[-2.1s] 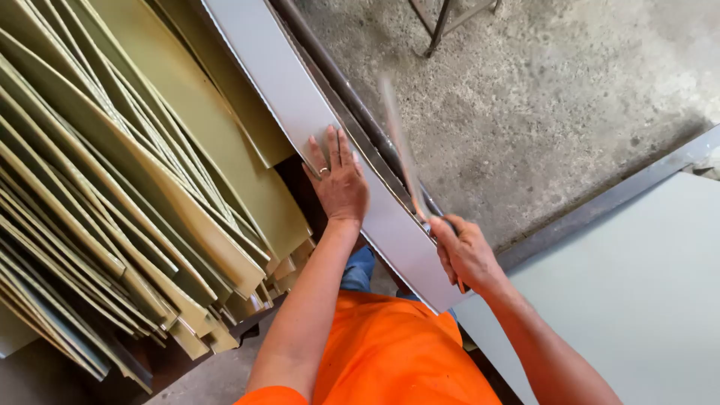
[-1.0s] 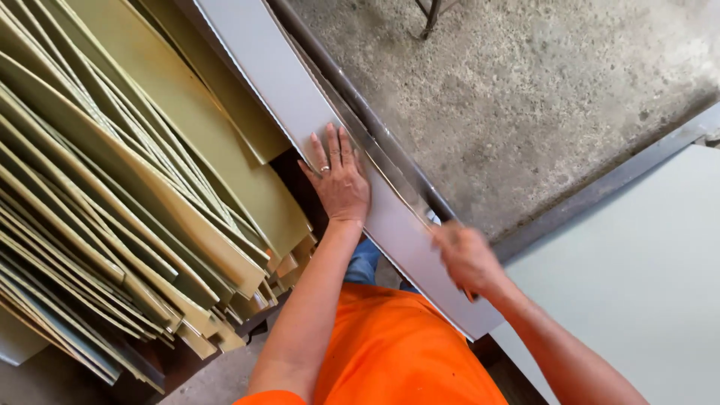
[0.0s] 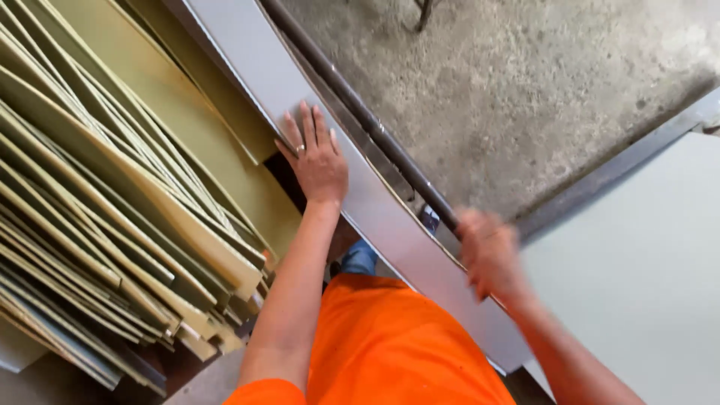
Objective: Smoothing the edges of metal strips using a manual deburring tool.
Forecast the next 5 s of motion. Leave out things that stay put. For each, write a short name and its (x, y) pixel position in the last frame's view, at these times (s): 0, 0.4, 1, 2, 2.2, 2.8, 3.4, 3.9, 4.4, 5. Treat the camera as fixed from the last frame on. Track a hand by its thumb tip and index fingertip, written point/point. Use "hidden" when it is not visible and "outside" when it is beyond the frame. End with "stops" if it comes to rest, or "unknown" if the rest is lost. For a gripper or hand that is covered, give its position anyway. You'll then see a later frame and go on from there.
long curved grey metal strip: (360, 189) (356, 190) (384, 220) (387, 216) (385, 218) (395, 229) (393, 234) (399, 229) (398, 231) (393, 224)
flat metal bar tool with dark handle: (452, 191) (390, 213) (454, 191) (439, 173) (410, 199) (435, 186) (375, 193) (440, 98) (358, 165) (380, 102)
left hand: (330, 130)/(311, 103) (329, 131)/(310, 106) (361, 169)/(341, 144) (347, 152)/(329, 123) (347, 153)/(330, 127) (313, 109)/(297, 78) (319, 116)/(301, 89) (303, 104)/(283, 76) (305, 104)/(286, 78) (286, 92)/(266, 64)
right hand: (460, 217)/(458, 239) (429, 226)/(437, 242) (464, 221)/(466, 243) (446, 227)/(451, 248) (435, 234)/(445, 253) (452, 220)/(456, 241) (407, 205)/(418, 227) (437, 162)/(435, 187) (382, 187)/(397, 207) (394, 138)/(401, 166)

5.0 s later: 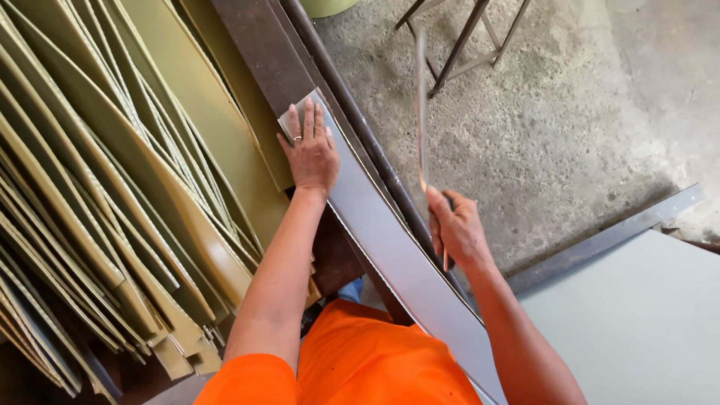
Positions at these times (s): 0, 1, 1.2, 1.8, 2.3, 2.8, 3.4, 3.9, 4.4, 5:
long curved grey metal strip: (405, 270) (402, 263) (404, 271) (404, 236) (310, 146) (292, 142) (297, 132) (292, 128) stops
flat metal bar tool with dark handle: (423, 158) (377, 146) (389, 183) (450, 191) (404, 177) (424, 246) (425, 251) (428, 257) (406, 249) (402, 242)
left hand: (328, 132)/(316, 105) (328, 131)/(320, 106) (331, 134)/(321, 108) (356, 218)/(319, 200) (350, 225)/(350, 219) (343, 215)/(341, 224) (332, 188)/(327, 200) (328, 190)/(325, 199) (328, 189)/(325, 199) (348, 201)/(337, 192)
right hand: (432, 191)/(432, 217) (388, 178)/(393, 201) (400, 223)/(424, 233) (432, 237)/(449, 240) (419, 237)/(430, 238) (445, 301)/(455, 294) (446, 321)/(461, 327) (433, 321)/(450, 324) (426, 301)/(443, 303) (424, 310)/(438, 309)

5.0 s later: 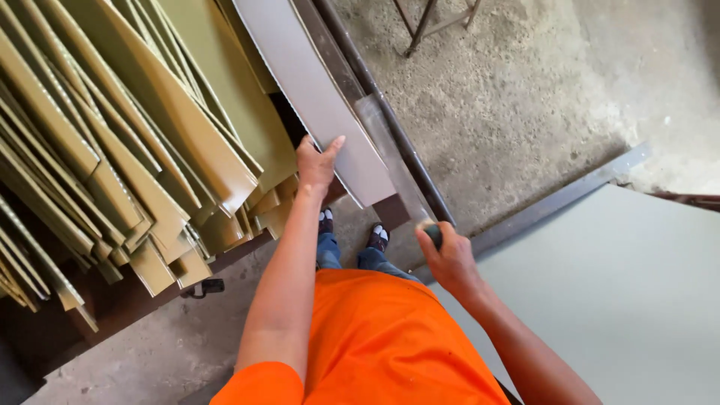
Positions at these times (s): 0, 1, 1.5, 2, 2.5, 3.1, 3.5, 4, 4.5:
long curved grey metal strip: (292, 62) (301, 75) (302, 78) (304, 88) (310, 94) (314, 101) (328, 119) (335, 131) (345, 147)
flat metal bar tool with dark handle: (399, 174) (403, 178) (398, 176) (418, 197) (396, 166) (422, 156) (409, 193) (396, 166) (408, 142)
left hand: (345, 141)/(333, 136) (367, 172)/(353, 171) (371, 178)/(356, 174) (350, 146)/(339, 149) (359, 161)/(345, 160) (360, 164)/(347, 160) (351, 154)/(335, 158) (354, 166)/(344, 162) (368, 183)/(358, 180)
right hand: (422, 239)/(434, 240) (416, 225)/(433, 229) (418, 224)/(437, 230) (434, 232)/(450, 237) (413, 201)/(432, 205) (416, 207)/(434, 214) (427, 234)/(444, 239) (416, 204)/(433, 207) (418, 202)/(435, 211)

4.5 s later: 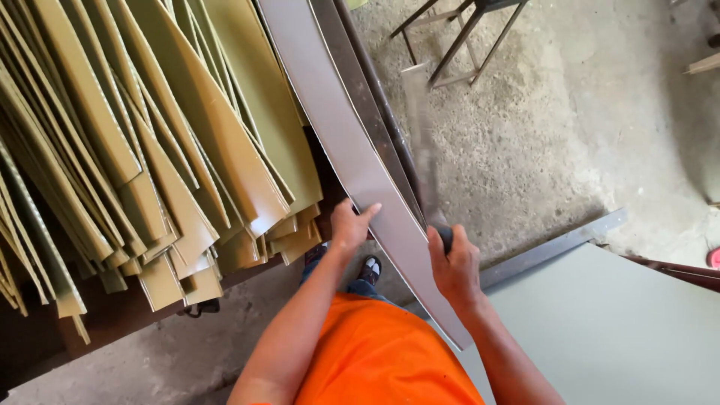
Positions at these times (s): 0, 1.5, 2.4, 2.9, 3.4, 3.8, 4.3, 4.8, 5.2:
long curved grey metal strip: (360, 169) (378, 195) (381, 207) (380, 209) (382, 211) (383, 216) (390, 205) (394, 200) (393, 198)
flat metal bar tool with dark handle: (425, 174) (431, 190) (411, 203) (391, 147) (416, 131) (387, 170) (372, 124) (385, 70) (366, 46)
left hand: (379, 207)/(367, 202) (377, 205)/(365, 206) (371, 192)/(342, 110) (368, 188)/(338, 108) (369, 192)/(339, 111) (350, 159)/(334, 73) (358, 157)/(329, 80) stops
right hand: (429, 232)/(442, 242) (430, 250)/(443, 258) (424, 255)/(435, 259) (398, 192)/(412, 202) (407, 194)/(421, 206) (399, 212)/(417, 222) (388, 160)/(405, 167) (386, 132)/(404, 142) (372, 109)/(394, 123)

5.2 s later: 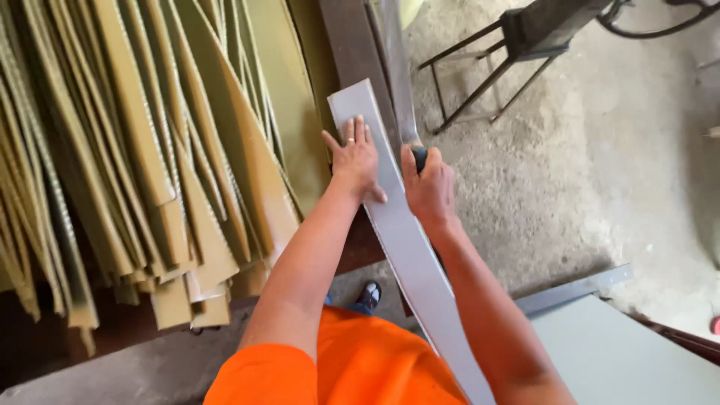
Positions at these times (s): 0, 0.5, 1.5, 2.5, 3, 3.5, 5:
long curved grey metal strip: (407, 247) (408, 253) (406, 260) (457, 298) (375, 111) (376, 114) (363, 126)
flat metal bar tool with dark handle: (403, 96) (435, 93) (409, 170) (526, 256) (451, 242) (453, 246) (465, 293)
left hand: (378, 206)/(362, 124) (375, 208)/(362, 125) (375, 206)/(361, 120) (421, 282)/(411, 257) (359, 173)/(351, 192) (378, 171)/(353, 169) (402, 216)/(401, 192)
right hand: (400, 159)/(419, 174) (415, 161)/(427, 174) (415, 216)/(429, 228) (521, 311)/(536, 317) (448, 291)/(450, 300) (452, 300)/(459, 313) (472, 325)/(467, 356)

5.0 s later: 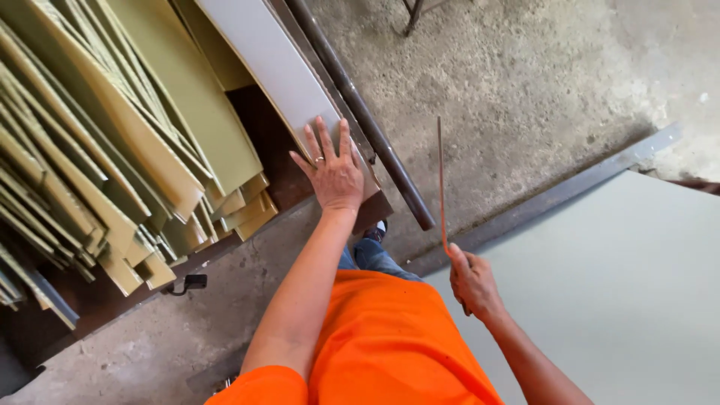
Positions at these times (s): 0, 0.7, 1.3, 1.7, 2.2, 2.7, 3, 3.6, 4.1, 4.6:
long curved grey metal strip: (270, 56) (277, 60) (278, 66) (280, 66) (278, 65) (282, 68) (290, 78) (300, 95) stops
flat metal bar tool with dark handle: (442, 214) (434, 205) (421, 197) (439, 184) (434, 182) (387, 189) (390, 175) (442, 143) (383, 183) (402, 156)
left hand: (352, 147)/(342, 120) (352, 151)/(335, 123) (348, 149)/(332, 123) (341, 140)/(327, 114) (342, 140)/(329, 113) (345, 148)/(331, 121) (346, 153)/(335, 122) (336, 132)/(321, 105) (335, 135)/(322, 107) (335, 129)/(326, 114)
right hand: (452, 245)/(454, 277) (448, 221)/(445, 248) (435, 240)/(441, 263) (456, 220)/(452, 226) (437, 218)/(433, 237) (409, 213)/(417, 220) (417, 191)/(415, 210) (442, 184)/(441, 207) (403, 210)/(411, 221) (415, 185)/(422, 198)

